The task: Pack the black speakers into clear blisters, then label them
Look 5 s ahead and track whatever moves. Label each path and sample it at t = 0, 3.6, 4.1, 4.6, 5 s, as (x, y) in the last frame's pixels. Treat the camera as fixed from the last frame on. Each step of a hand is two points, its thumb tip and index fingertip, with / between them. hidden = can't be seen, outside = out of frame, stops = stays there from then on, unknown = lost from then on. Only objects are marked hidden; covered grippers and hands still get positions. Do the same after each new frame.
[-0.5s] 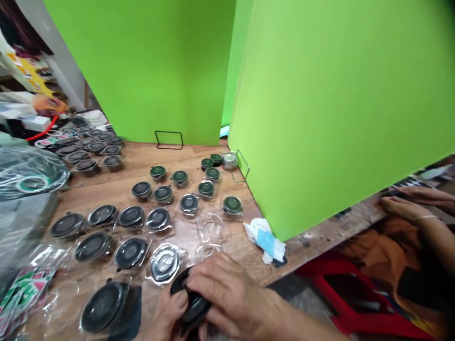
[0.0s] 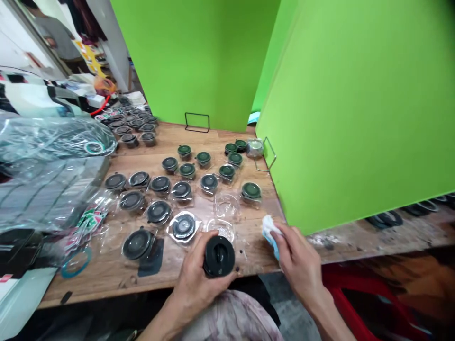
blue and white cloth: (272, 234) (281, 232) (283, 234) (214, 255) (277, 227)
round black speaker: (219, 257) (196, 145) stops
round black speaker: (241, 146) (192, 222) (198, 244) (218, 275) (219, 249)
left hand: (231, 266)/(221, 233) (196, 249)/(180, 222) (201, 251)/(197, 226) (232, 279)/(227, 255) (212, 237)/(227, 240)
right hand: (273, 236)/(267, 227) (193, 218)/(196, 201) (258, 226)/(259, 215) (226, 245)/(221, 242) (229, 273)/(230, 245)

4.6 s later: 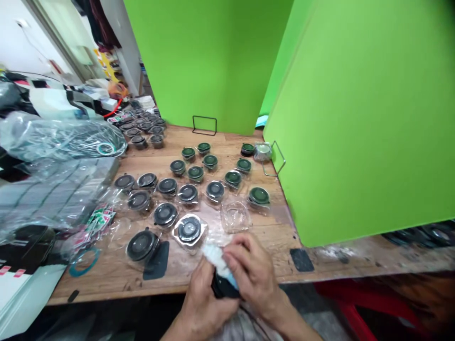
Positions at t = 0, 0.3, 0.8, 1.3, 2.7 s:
blue and white cloth: (220, 262) (285, 235) stops
round black speaker: (225, 284) (226, 257) (231, 216) (227, 212) (234, 205)
left hand: (239, 290)/(234, 263) (219, 243)/(235, 247) (200, 273)/(209, 269) (112, 244)/(124, 240) (208, 271)/(208, 277)
right hand: (234, 253)/(228, 249) (237, 284)/(238, 253) (227, 227)/(229, 212) (222, 224)/(225, 207) (231, 265)/(226, 248)

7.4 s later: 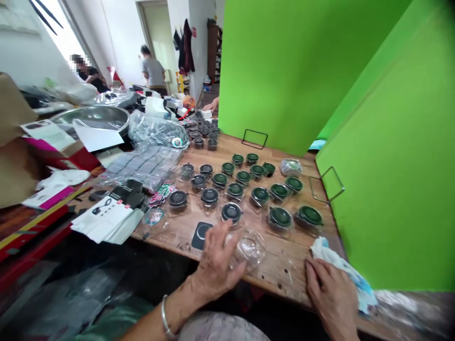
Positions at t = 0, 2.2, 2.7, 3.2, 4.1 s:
blue and white cloth: (345, 270) (345, 270) (345, 270) (345, 270) (278, 292)
round black speaker: (268, 169) (268, 169) (279, 166) (246, 274) (258, 272)
clear plastic blister: (249, 248) (260, 235) stops
right hand: (308, 263)/(309, 257) (281, 167)/(278, 167) (276, 167)/(279, 160) (299, 271)/(292, 249) (291, 305)/(276, 293)

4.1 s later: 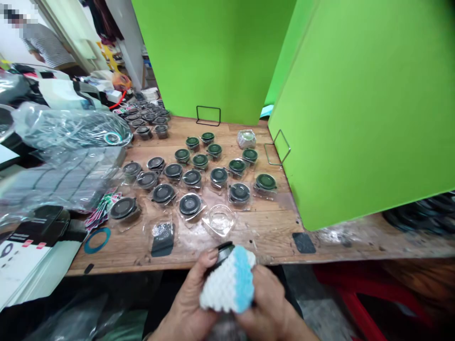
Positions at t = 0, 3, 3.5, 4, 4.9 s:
blue and white cloth: (230, 282) (230, 199) stops
round black speaker: (222, 258) (228, 221) (228, 221) (228, 221) (241, 193)
black speaker in clear blister: (123, 208) (139, 202) (150, 199) (152, 180) (136, 177)
clear plastic blister: (220, 221) (220, 221) (220, 221) (220, 221) (241, 194)
left hand: (219, 251)/(224, 249) (126, 204)/(130, 200) (156, 179)/(148, 168) (160, 165)/(158, 154) (244, 233)/(247, 202)

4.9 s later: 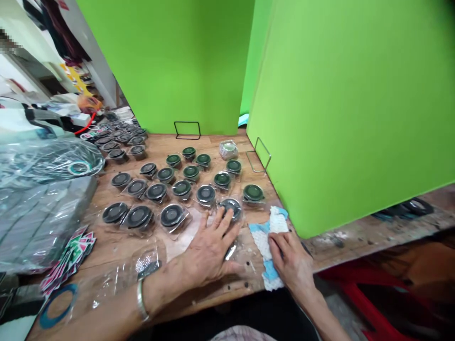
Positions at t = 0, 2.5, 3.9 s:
clear plastic blister: (146, 263) (149, 257) (182, 275)
left hand: (238, 260)/(236, 222) (142, 279)/(155, 266) (176, 292)/(168, 256)
right hand: (271, 240)/(269, 236) (247, 244)/(245, 233) (218, 276)/(208, 269)

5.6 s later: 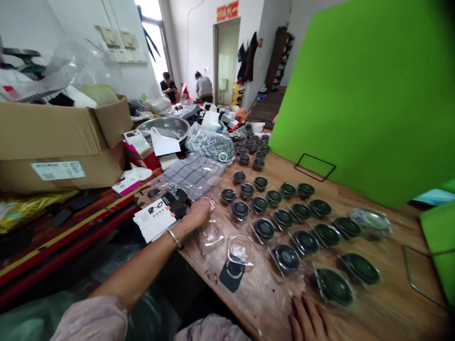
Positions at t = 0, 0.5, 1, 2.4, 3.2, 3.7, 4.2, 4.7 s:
stack of pink and green labels: (208, 202) (205, 196) (275, 302) (287, 338) outside (279, 321) (272, 317) (271, 313)
pink and green label: hidden hidden hidden hidden (301, 311) (373, 274) (368, 268) (394, 269)
left hand: (212, 212)/(209, 208) (215, 196)/(211, 198) (283, 284)/(279, 276) (306, 327)/(294, 319) (305, 326)/(296, 322) (295, 315)/(286, 308) (282, 305)/(278, 299) (280, 300)/(275, 293)

